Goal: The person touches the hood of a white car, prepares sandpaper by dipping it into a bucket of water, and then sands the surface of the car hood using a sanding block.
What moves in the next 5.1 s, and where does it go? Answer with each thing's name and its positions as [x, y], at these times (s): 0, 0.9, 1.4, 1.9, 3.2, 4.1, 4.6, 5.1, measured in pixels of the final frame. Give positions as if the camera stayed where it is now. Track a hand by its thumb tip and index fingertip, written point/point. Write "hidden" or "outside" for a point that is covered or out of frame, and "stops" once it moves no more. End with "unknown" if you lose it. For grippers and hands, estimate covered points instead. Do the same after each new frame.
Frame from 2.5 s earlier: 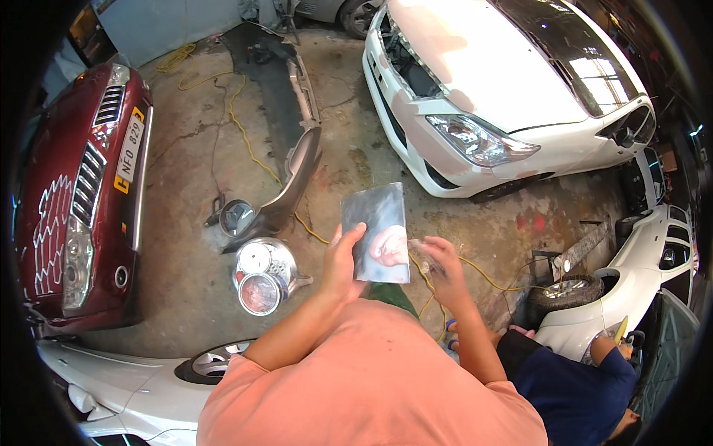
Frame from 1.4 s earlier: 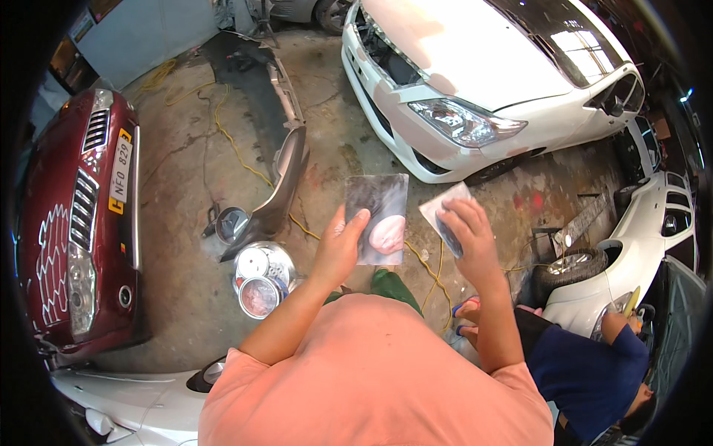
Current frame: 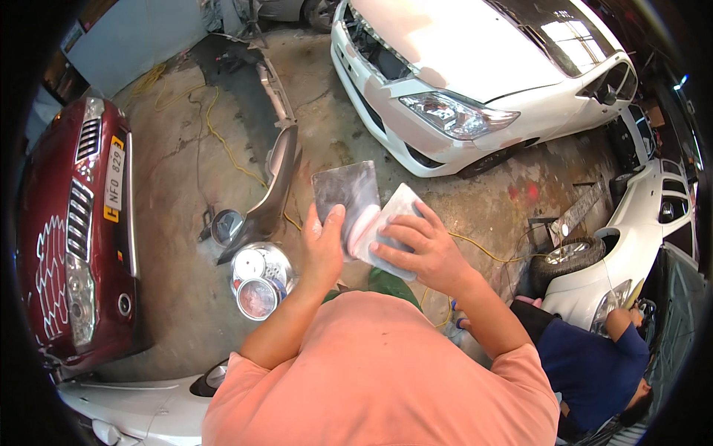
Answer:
dark metal mixing plate with pink filler: [346, 209] [356, 222] [354, 214] [336, 183] [338, 96] outside [292, 1] outside
light gray filler spreader: [392, 231] [415, 224] [413, 230] [388, 249] [397, 96] [313, 16] outside outside
left hand: [337, 208]/[339, 192] [345, 215]/[347, 202] [350, 213]/[353, 196] [335, 197]/[329, 175] [327, 90]/[325, 92] outside outside/[287, 2] outside
right hand: [409, 252]/[389, 244] [408, 242]/[398, 226] [417, 252]/[402, 243] [394, 274]/[376, 264] [412, 108]/[393, 90] [325, 21]/[309, 17] [314, 2]/outside outside

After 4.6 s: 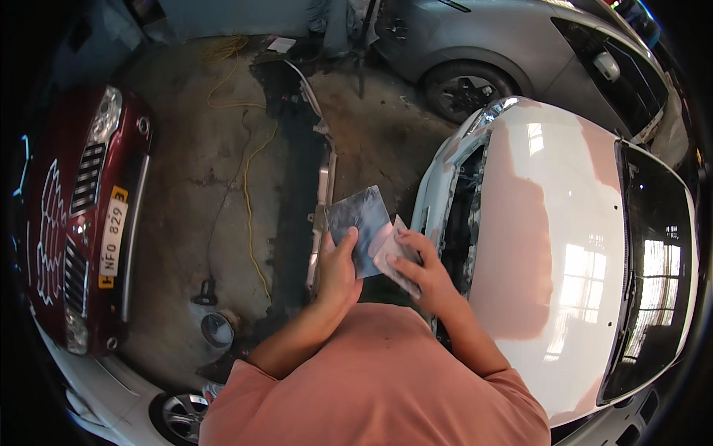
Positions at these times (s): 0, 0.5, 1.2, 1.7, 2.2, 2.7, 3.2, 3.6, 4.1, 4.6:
dark metal mixing plate with pink filler: [361, 231] [379, 142] [430, 52] [504, 67] [520, 125] [431, 286] [370, 409] outside outside outside
light gray filler spreader: [399, 256] [450, 155] [465, 67] [509, 70] [458, 166] [373, 314] [302, 398] outside outside outside
left hand: [352, 228]/[354, 216] [369, 130]/[372, 128] [429, 45]/[432, 45] [498, 58]/[502, 68] [530, 114]/[529, 127] [441, 287]/[435, 294] [381, 417]/[372, 411] outside outside outside
right hand: [397, 276]/[388, 260] [455, 153]/[454, 150] [473, 64]/[471, 66] [489, 75]/[508, 54] [444, 153]/[463, 166] [362, 315]/[369, 322] [287, 401]/[299, 406] outside outside outside

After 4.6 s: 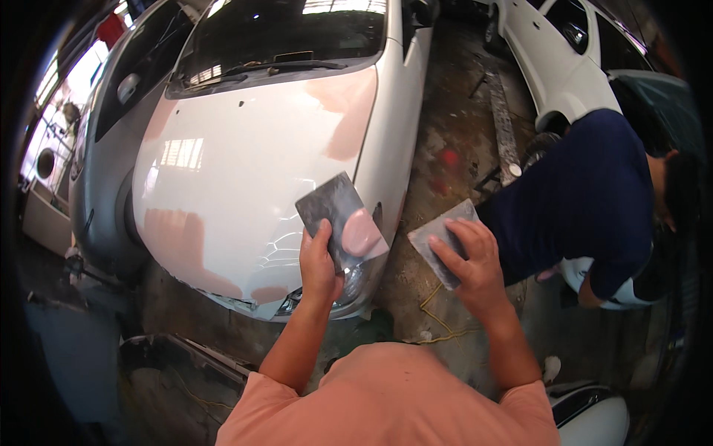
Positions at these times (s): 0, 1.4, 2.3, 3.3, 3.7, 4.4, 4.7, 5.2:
dark metal mixing plate with pink filler: [341, 221] [305, 191] [280, 222] [284, 216] [293, 213] [321, 203] [331, 172] [351, 175]
light gray filler spreader: [448, 242] [329, 90] [341, 100] [366, 82] [378, 85] [380, 92] [373, 121] [416, 212]
left hand: [324, 221]/[329, 208] [298, 195]/[289, 192] [269, 226]/[267, 223] [274, 218]/[271, 217] [283, 215]/[279, 215] [310, 205]/[309, 201] [317, 172]/[320, 167] [335, 180]/[336, 168]
right hand: [456, 263]/[436, 240] [344, 88]/[327, 87] [355, 99]/[340, 97] [381, 83]/[364, 77] [388, 88]/[373, 85] [391, 96]/[373, 92] [382, 136]/[357, 109] [430, 199]/[413, 176]

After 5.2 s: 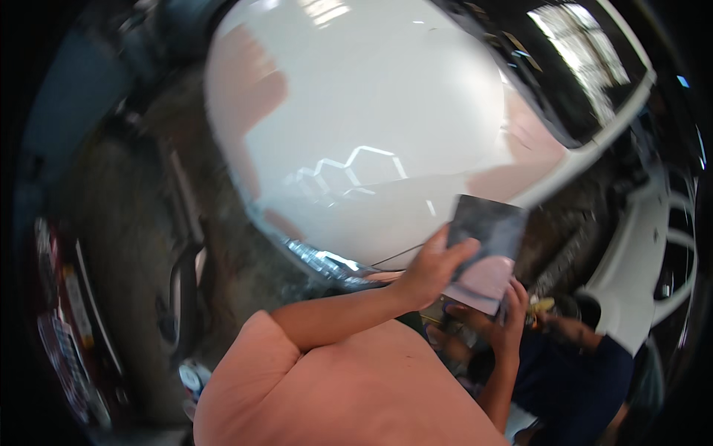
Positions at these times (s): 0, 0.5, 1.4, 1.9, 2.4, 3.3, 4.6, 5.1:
dark metal mixing plate with pink filler: [485, 253] [430, 269] [466, 195] [495, 187] [518, 141] [477, 164] stops
light gray filler spreader: [474, 309] [513, 264] [546, 273] [569, 266] [553, 223] [573, 164] [572, 161] [564, 161]
left hand: [471, 242]/[477, 223] [418, 256]/[423, 240] [459, 185]/[459, 177] [491, 175]/[489, 163] [514, 141]/[501, 121] [474, 153]/[461, 145] stops
right hand: [492, 310]/[506, 286] [524, 271]/[514, 254] [561, 285]/[549, 262] [551, 310]/[574, 264] [547, 260]/[553, 222] [561, 180]/[567, 174] [561, 178]/[564, 161] [551, 172]/[555, 156]

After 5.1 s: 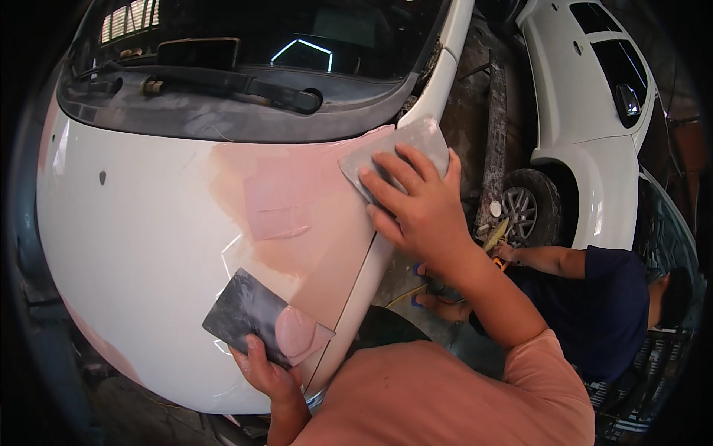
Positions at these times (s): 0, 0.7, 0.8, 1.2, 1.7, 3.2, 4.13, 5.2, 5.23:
dark metal mixing plate with pink filler: [266, 321] [266, 328] [266, 328] [271, 327] [277, 332] [268, 413] [293, 390] [256, 375] [255, 374]
light gray filler spreader: [393, 163] [389, 189] [401, 177] [392, 180] [447, 217] [297, 206] [372, 196] [400, 289] [389, 298]
left hand: [245, 338]/[235, 311] [247, 346]/[235, 317] [246, 345]/[234, 317] [249, 344]/[239, 316] [258, 346]/[250, 319] [271, 432]/[244, 414] [292, 409]/[267, 393] [263, 400]/[229, 376] [264, 398]/[229, 374]
right hand: [380, 209]/[369, 175] [373, 231]/[367, 198] [384, 222]/[379, 187] [377, 222]/[370, 190] [530, 216]/[451, 174] [324, 206]/[287, 217] [379, 210]/[348, 204] [418, 293]/[381, 322] [414, 301]/[377, 330]

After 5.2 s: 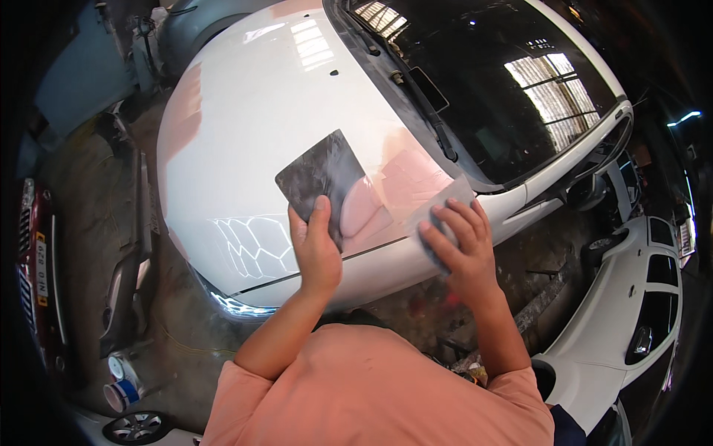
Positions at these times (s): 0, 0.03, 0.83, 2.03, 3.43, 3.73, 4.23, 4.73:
dark metal mixing plate with pink filler: [333, 190] [336, 187] [282, 224] [264, 252] [334, 246] [343, 247] [359, 244] [378, 235]
light gray filler spreader: [443, 223] [435, 222] [407, 141] [387, 195] [422, 134] [400, 142] [439, 181] [484, 226]
left hand: [318, 199]/[311, 179] [322, 198]/[314, 178] [270, 237]/[264, 222] [248, 260]/[249, 245] [316, 253]/[309, 238] [330, 257]/[317, 243] [348, 251]/[336, 236] [363, 237]/[358, 224]
right hand: [442, 247]/[423, 228] [437, 249]/[417, 230] [425, 146]/[406, 136] [402, 205]/[388, 186] [433, 145]/[409, 142] [412, 146]/[392, 144] [450, 193]/[430, 185] [484, 243]/[470, 225]

